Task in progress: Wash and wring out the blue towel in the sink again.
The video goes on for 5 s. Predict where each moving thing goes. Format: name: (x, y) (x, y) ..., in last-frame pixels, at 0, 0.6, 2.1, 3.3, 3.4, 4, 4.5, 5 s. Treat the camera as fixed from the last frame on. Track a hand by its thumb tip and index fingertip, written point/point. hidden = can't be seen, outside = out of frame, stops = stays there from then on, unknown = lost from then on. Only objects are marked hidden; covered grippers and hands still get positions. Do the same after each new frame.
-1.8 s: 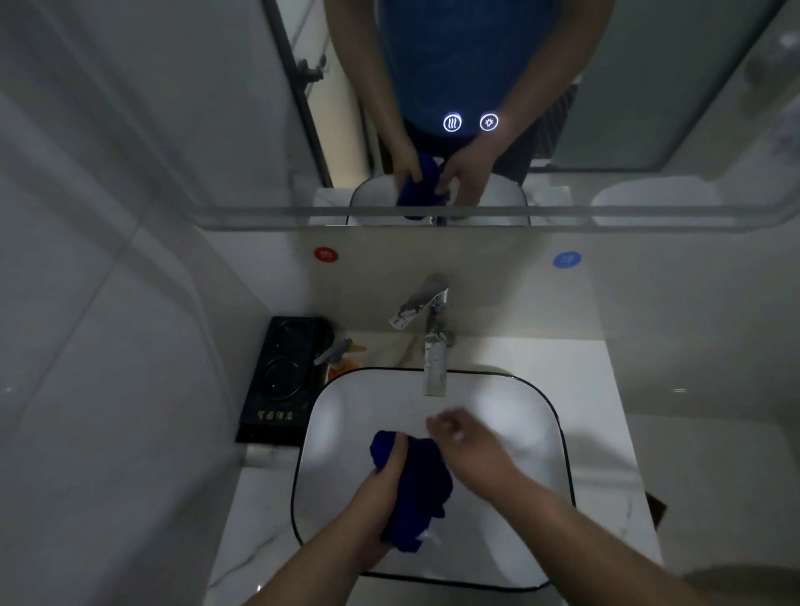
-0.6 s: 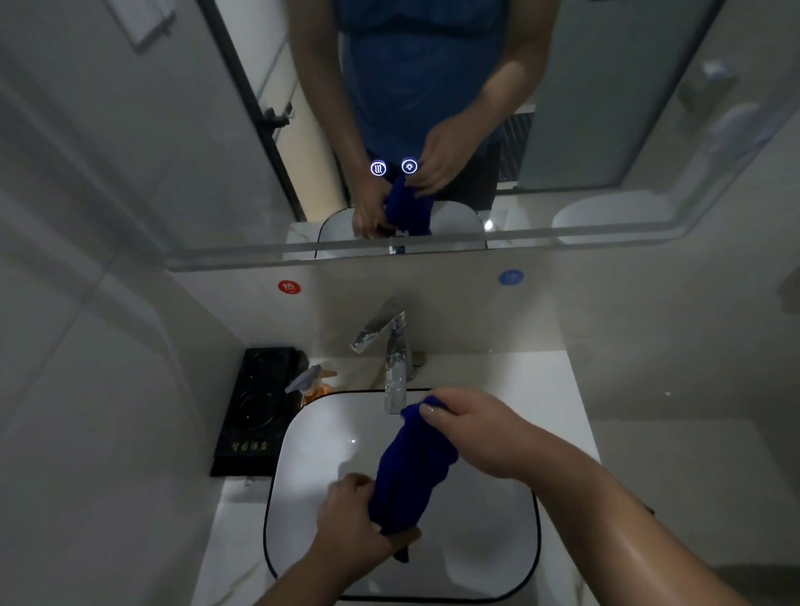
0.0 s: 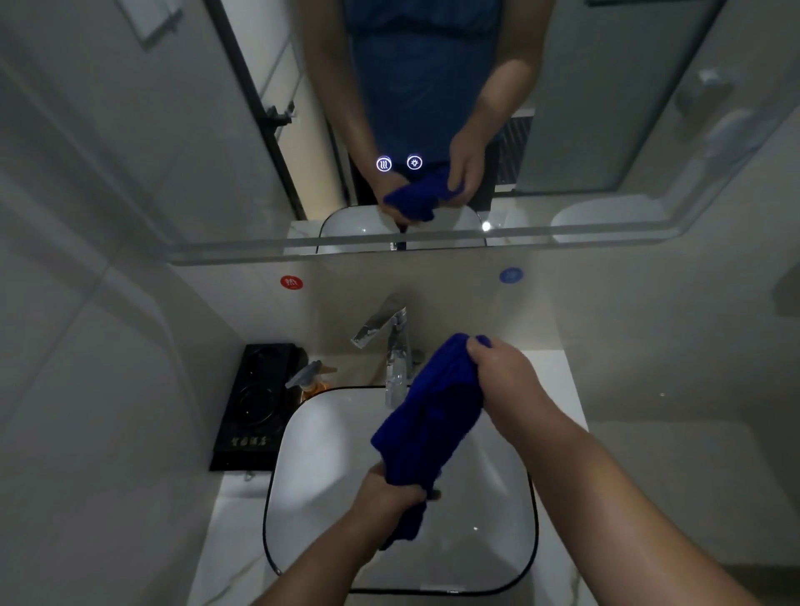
blue towel: (428, 427) (417, 465) (395, 506) (389, 512) (391, 523) (414, 485) (399, 496) (412, 485)
left hand: (430, 502)/(421, 469) (429, 442)/(453, 474) (412, 547)/(396, 535) (432, 523)/(425, 525) (434, 528)/(423, 530) (435, 444)/(422, 482) (435, 514)/(420, 506) (399, 494)/(402, 456)
right hand: (466, 340)/(459, 358) (420, 521)/(414, 513) (420, 519)/(374, 447) (420, 509)/(402, 460) (425, 515)/(402, 466) (428, 482)/(420, 466) (425, 503)/(405, 458) (427, 508)/(407, 466)

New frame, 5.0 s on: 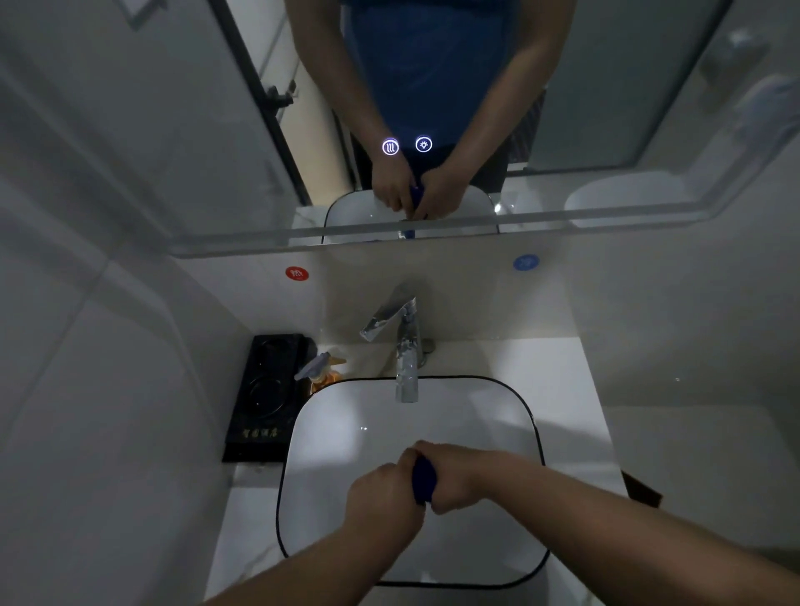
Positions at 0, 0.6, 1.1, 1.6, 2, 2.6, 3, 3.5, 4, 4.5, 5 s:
blue towel: (424, 480) (400, 505) (419, 456) (415, 452) (402, 450) (416, 455) (415, 453) (412, 477) (415, 444) (396, 433) (397, 505)
left hand: (411, 489)/(413, 449) (435, 513)/(429, 508) (423, 414)/(416, 461) (437, 432)/(417, 455) (415, 404)/(432, 460) (397, 414)/(415, 461) (397, 420)/(414, 467) (406, 433)/(408, 489) (400, 407)/(405, 448) (372, 423)/(388, 418) (375, 423)/(404, 415)
right hand: (439, 503)/(419, 460) (430, 492)/(406, 457) (423, 473)/(418, 444) (430, 474)/(419, 440) (422, 474)/(417, 400) (421, 479)/(422, 447) (425, 498)/(417, 473) (424, 501)/(402, 442) (411, 493)/(396, 476) (379, 469)/(425, 393) (405, 459)/(399, 459)

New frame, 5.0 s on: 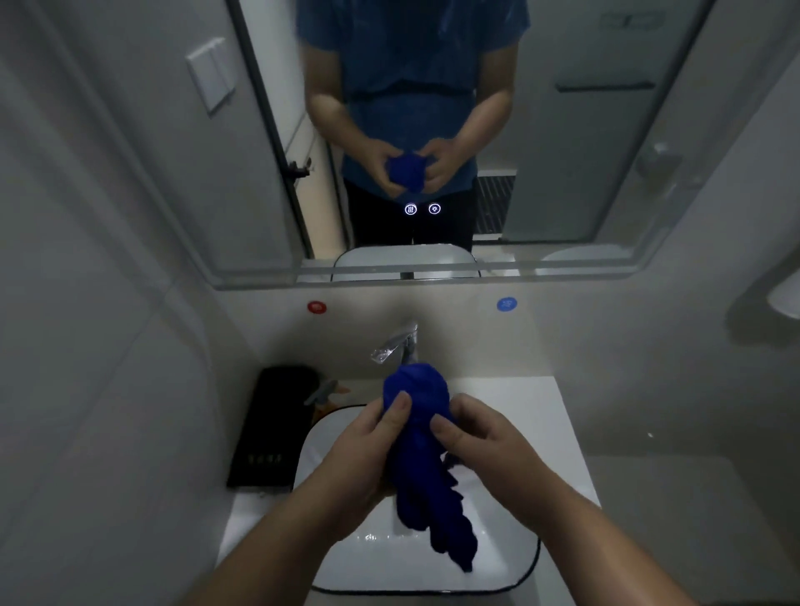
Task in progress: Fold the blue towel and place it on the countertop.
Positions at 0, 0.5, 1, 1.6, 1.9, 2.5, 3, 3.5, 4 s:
blue towel: (422, 460) (416, 424) (416, 402) (428, 423) (433, 422) (482, 460) (415, 418) (357, 388) (435, 466)
left hand: (405, 397)/(422, 400) (405, 371)/(425, 377) (387, 358)/(391, 359) (374, 394)/(386, 371) (372, 418)/(378, 395) (445, 373)/(446, 346) (397, 343)/(403, 339) (233, 275)/(238, 277) (431, 404)/(411, 352)
right hand: (431, 419)/(425, 421) (452, 396)/(450, 406) (443, 430)/(452, 418) (452, 397)/(439, 394) (470, 350)/(435, 372) (435, 355)/(410, 385) (443, 417)/(427, 413) (475, 380)/(460, 392) (387, 387)/(374, 357)

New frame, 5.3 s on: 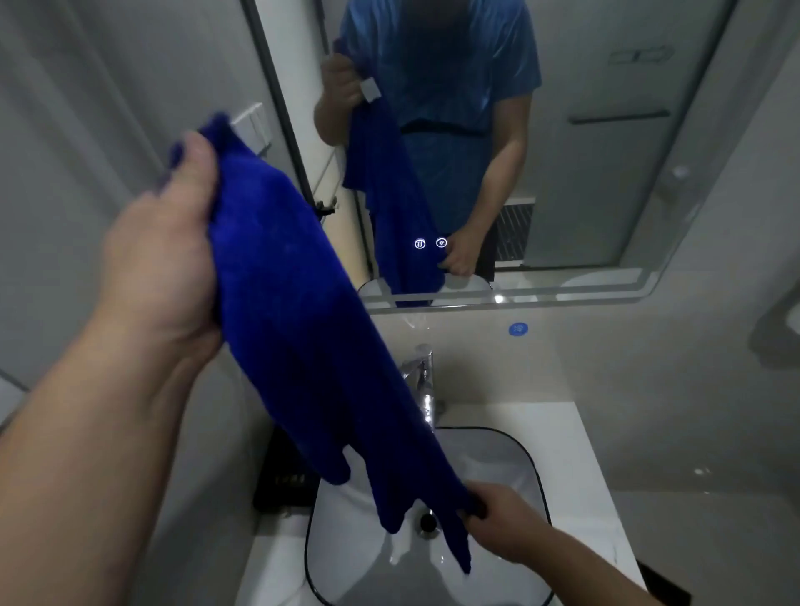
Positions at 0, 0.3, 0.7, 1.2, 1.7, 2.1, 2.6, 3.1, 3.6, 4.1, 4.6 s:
blue towel: (319, 337) (307, 352) (441, 471) (428, 465) (394, 442) (420, 473) (416, 488) (388, 477) (397, 476) (377, 417) (398, 416)
left hand: (206, 119)/(243, 159) (118, 103)/(174, 132) (296, 354)/(302, 380) (387, 384)/(414, 394) (366, 369)/(394, 378) (372, 380)/(400, 399) (406, 401)/(428, 415) (388, 371)/(405, 391) (390, 371)/(402, 394) (258, 346)/(280, 363) (212, 343)/(236, 364)
right hand: (465, 517)/(451, 512) (488, 494)/(476, 506) (508, 401)/(505, 404) (441, 419)/(404, 368) (437, 398)/(396, 364) (418, 371)/(427, 387) (393, 394)/(405, 409) (435, 456)/(400, 426) (439, 549)/(436, 533) (512, 421)/(499, 429) (505, 382)/(495, 385)

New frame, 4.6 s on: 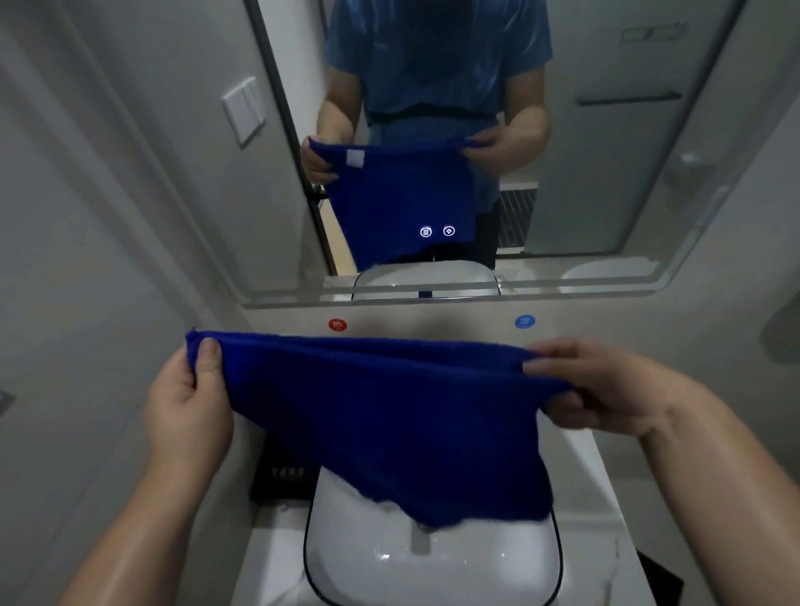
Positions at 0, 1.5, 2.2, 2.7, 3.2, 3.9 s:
blue towel: (406, 422) (369, 439) (435, 438) (427, 458) (397, 436) (455, 468)
left hand: (204, 341)/(230, 363) (223, 372)/(236, 377) (333, 394)/(348, 402) (404, 391)/(418, 398) (338, 365)/(358, 394) (467, 422)/(446, 388)
right hand: (525, 389)/(511, 389) (495, 464)/(485, 439) (508, 355)/(514, 336) (479, 404)/(439, 364) (454, 365)/(438, 350) (461, 397)/(447, 386)

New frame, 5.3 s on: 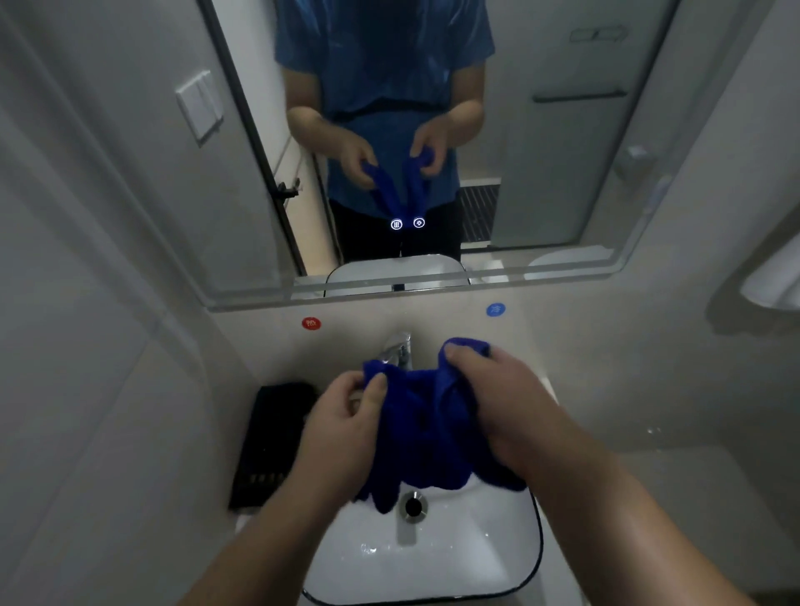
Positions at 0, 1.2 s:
blue towel: (428, 427) (566, 461)
left hand: (378, 372)/(388, 380) (517, 436)/(517, 429)
right hand: (441, 347)/(438, 360) (593, 453)/(588, 443)

